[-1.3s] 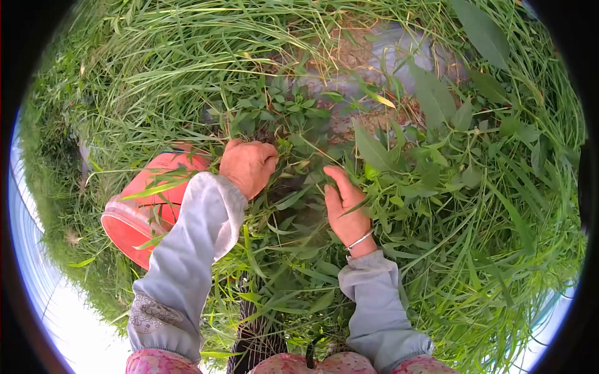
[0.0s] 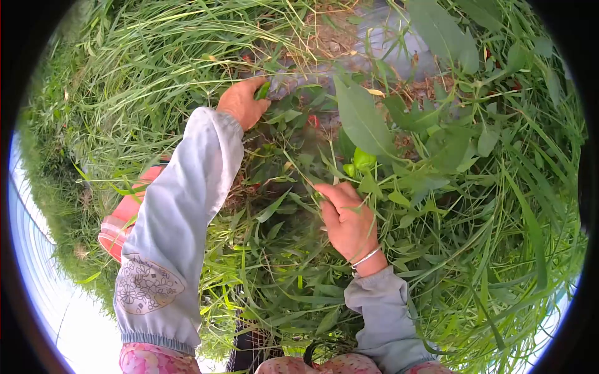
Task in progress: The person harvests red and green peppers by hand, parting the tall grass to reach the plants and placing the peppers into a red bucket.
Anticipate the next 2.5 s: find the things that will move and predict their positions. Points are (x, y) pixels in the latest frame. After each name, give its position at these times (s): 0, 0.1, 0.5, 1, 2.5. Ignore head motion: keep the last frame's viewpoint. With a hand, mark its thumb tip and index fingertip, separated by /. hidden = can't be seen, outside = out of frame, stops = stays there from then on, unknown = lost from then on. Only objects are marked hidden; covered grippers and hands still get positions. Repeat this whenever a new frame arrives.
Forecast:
small dark green pepper: (262, 91) (250, 97) hidden hidden hidden
left hand: (266, 101)/(265, 83) (256, 109)/(249, 91) (276, 159)/(277, 148) (311, 229)/(311, 221) (296, 170)/(294, 165)
right hand: (329, 205)/(323, 189) (327, 204)/(322, 188) (326, 205)/(320, 188) (314, 216)/(296, 182) (309, 222)/(304, 203)

